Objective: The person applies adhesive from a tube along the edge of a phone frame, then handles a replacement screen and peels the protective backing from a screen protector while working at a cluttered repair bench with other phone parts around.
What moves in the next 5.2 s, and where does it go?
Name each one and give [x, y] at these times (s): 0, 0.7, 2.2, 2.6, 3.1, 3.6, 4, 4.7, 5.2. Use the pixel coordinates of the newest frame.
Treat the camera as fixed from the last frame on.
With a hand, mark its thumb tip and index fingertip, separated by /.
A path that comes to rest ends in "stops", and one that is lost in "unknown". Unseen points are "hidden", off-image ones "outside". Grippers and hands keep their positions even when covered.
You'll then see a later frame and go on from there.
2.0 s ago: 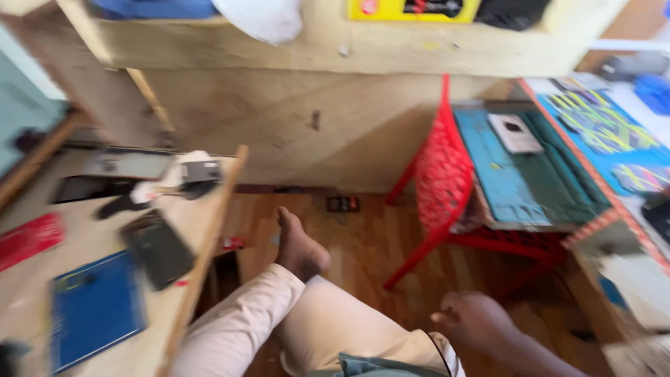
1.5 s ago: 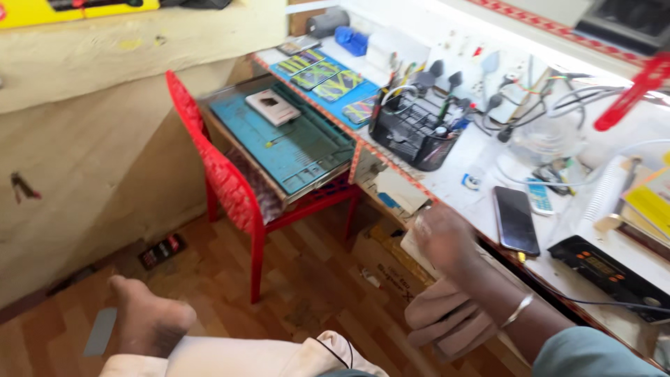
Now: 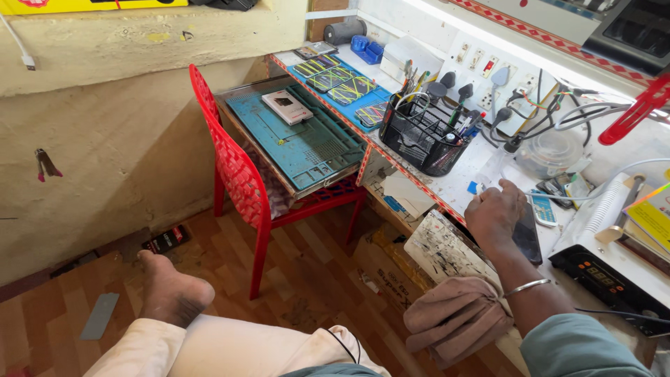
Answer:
left hand: [202, 274]/[151, 251] [209, 260]/[160, 235] [187, 271]/[133, 241] [125, 256]/[105, 256] [29, 337]/[3, 337] outside outside outside outside
right hand: [472, 192]/[479, 192] [448, 169]/[454, 174] [472, 182]/[479, 190] [459, 187]/[473, 194] [363, 183]/[373, 187] outside/[10, 375] outside outside outside

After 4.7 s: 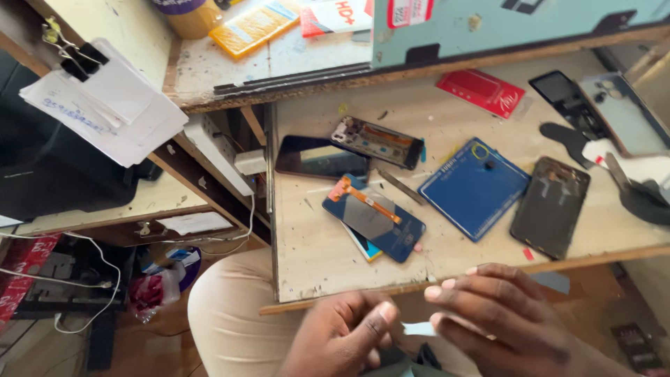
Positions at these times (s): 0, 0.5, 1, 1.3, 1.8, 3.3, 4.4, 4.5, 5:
replacement phone screen with orange flex cable: [374, 219] [374, 219] [402, 195] [415, 172] [433, 294] [440, 278] [439, 280] [439, 281] [462, 295]
small white adhesive strip: [418, 329] [418, 201] [426, 194] [469, 188] [431, 267] [436, 272] [436, 279] [439, 282] [463, 297]
left hand: [389, 311]/[394, 321] [365, 194]/[337, 189] [379, 196]/[348, 193] [375, 185]/[364, 179] [420, 302]/[409, 280] [422, 274]/[408, 277] [427, 294]/[417, 273] [432, 304]/[418, 277] [450, 307]/[432, 302]
right hand: [453, 327]/[449, 315] [435, 206]/[429, 205] [441, 199]/[437, 196] [483, 197]/[477, 191] [452, 267]/[442, 266] [461, 271]/[459, 275] [468, 287]/[465, 279] [472, 292]/[468, 284] [491, 301]/[493, 282]

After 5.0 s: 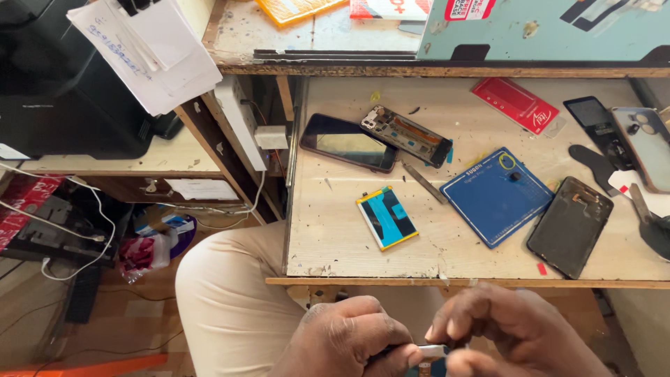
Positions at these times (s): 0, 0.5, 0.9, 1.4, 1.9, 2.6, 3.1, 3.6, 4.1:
replacement phone screen with orange flex cable: [427, 365] [401, 352] [403, 353] [405, 349] [403, 344] [399, 324] [404, 324] [360, 254] [354, 200]
small white adhesive strip: [431, 350] [408, 340] [407, 339] [411, 333] [409, 326] [407, 317] [407, 317] [343, 193] [333, 160]
left hand: [416, 360]/[399, 350] [401, 358]/[394, 343] [407, 352]/[397, 342] [410, 353]/[400, 337] [401, 352]/[389, 336] [388, 321]/[378, 295] [373, 325]/[372, 313] [335, 236]/[341, 223] [346, 210]/[327, 168]
right hand: [459, 359]/[464, 339] [434, 354]/[442, 345] [436, 353]/[441, 341] [436, 342]/[437, 329] [427, 345]/[408, 327] [426, 328]/[422, 310] [432, 329]/[430, 313] [420, 264]/[415, 242] [421, 254]/[421, 244]

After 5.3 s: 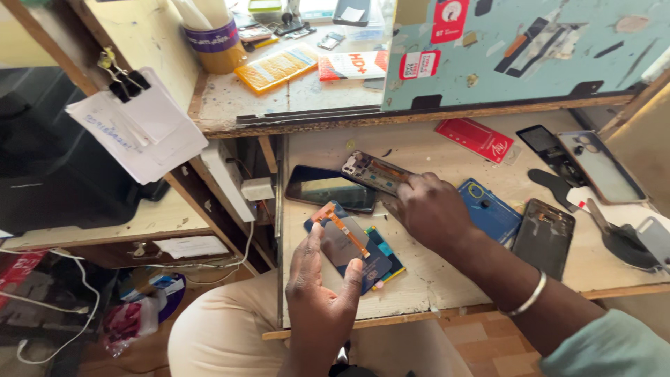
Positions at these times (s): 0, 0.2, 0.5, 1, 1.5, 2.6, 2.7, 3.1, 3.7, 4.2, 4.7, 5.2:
replacement phone screen with orange flex cable: [349, 246] [347, 248] [347, 247] [353, 217] stops
gray phone frame: [381, 174] [392, 165] [405, 201] [388, 215] [388, 215] [388, 215] [388, 215] [388, 215] [388, 215] [388, 215] [388, 215] [398, 218]
black and yellow adhesive tube: hidden hidden hidden hidden hidden hidden hidden hidden [416, 350] [364, 291] [454, 236] [462, 227]
left hand: [354, 264]/[316, 225] [351, 266]/[317, 230] [352, 265]/[321, 231] [349, 284]/[330, 259] [417, 309]/[416, 282] outside/[529, 352] outside/[521, 328] outside/[393, 335] [384, 349]/[384, 335] [383, 286]/[369, 274] [400, 187]/[366, 168] [406, 200]/[364, 165]
right hand: [391, 206]/[406, 198] [414, 179]/[418, 173] [432, 203]/[428, 210] [586, 308]/[599, 295] outside unknown

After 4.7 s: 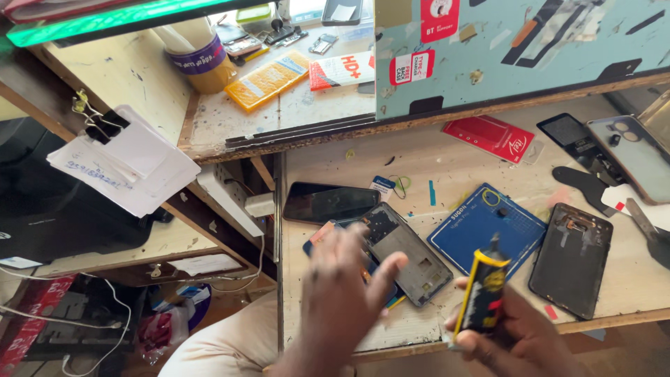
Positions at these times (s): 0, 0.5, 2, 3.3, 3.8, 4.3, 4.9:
gray phone frame: [406, 253] [413, 261] outside outside [323, 352] stops
black and yellow adhesive tube: [482, 293] [491, 287] [466, 280] [423, 279] [382, 287] [374, 299] [373, 298]
left hand: [404, 257]/[363, 228] [417, 257]/[363, 214] outside outside/[309, 332] [243, 347]/[297, 289] [254, 347]/[301, 291] [256, 348]/[304, 289]
right hand: [465, 342]/[465, 286] [476, 328]/[471, 276] [477, 311]/[465, 294] [455, 302]/[444, 274] [411, 301]/[407, 273] [402, 315]/[399, 287] [403, 315]/[399, 288]

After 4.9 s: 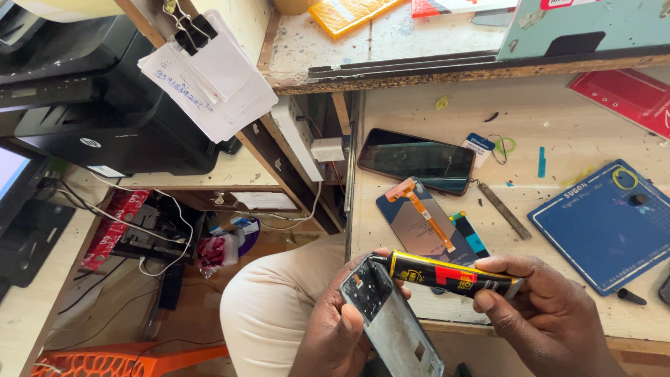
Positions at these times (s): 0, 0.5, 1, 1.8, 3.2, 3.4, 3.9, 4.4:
gray phone frame: [392, 322] [390, 322] [392, 320] [392, 321] [398, 305] [411, 301] stops
black and yellow adhesive tube: [453, 275] [452, 279] [452, 274] [454, 273] [475, 268] [471, 270] [437, 272] [442, 273]
left hand: [341, 315]/[383, 254] [342, 317]/[383, 257] [344, 319]/[382, 254] [348, 326]/[377, 256] [349, 332]/[354, 250] [389, 352]/[362, 256] [383, 351]/[354, 260] [385, 350]/[355, 260]
right hand: [489, 303]/[487, 271] [485, 306]/[484, 274] [485, 300]/[486, 268] [487, 300]/[488, 267] [516, 288]/[514, 256] [512, 289]/[509, 259] [476, 290]/[475, 257] [478, 291]/[479, 260]

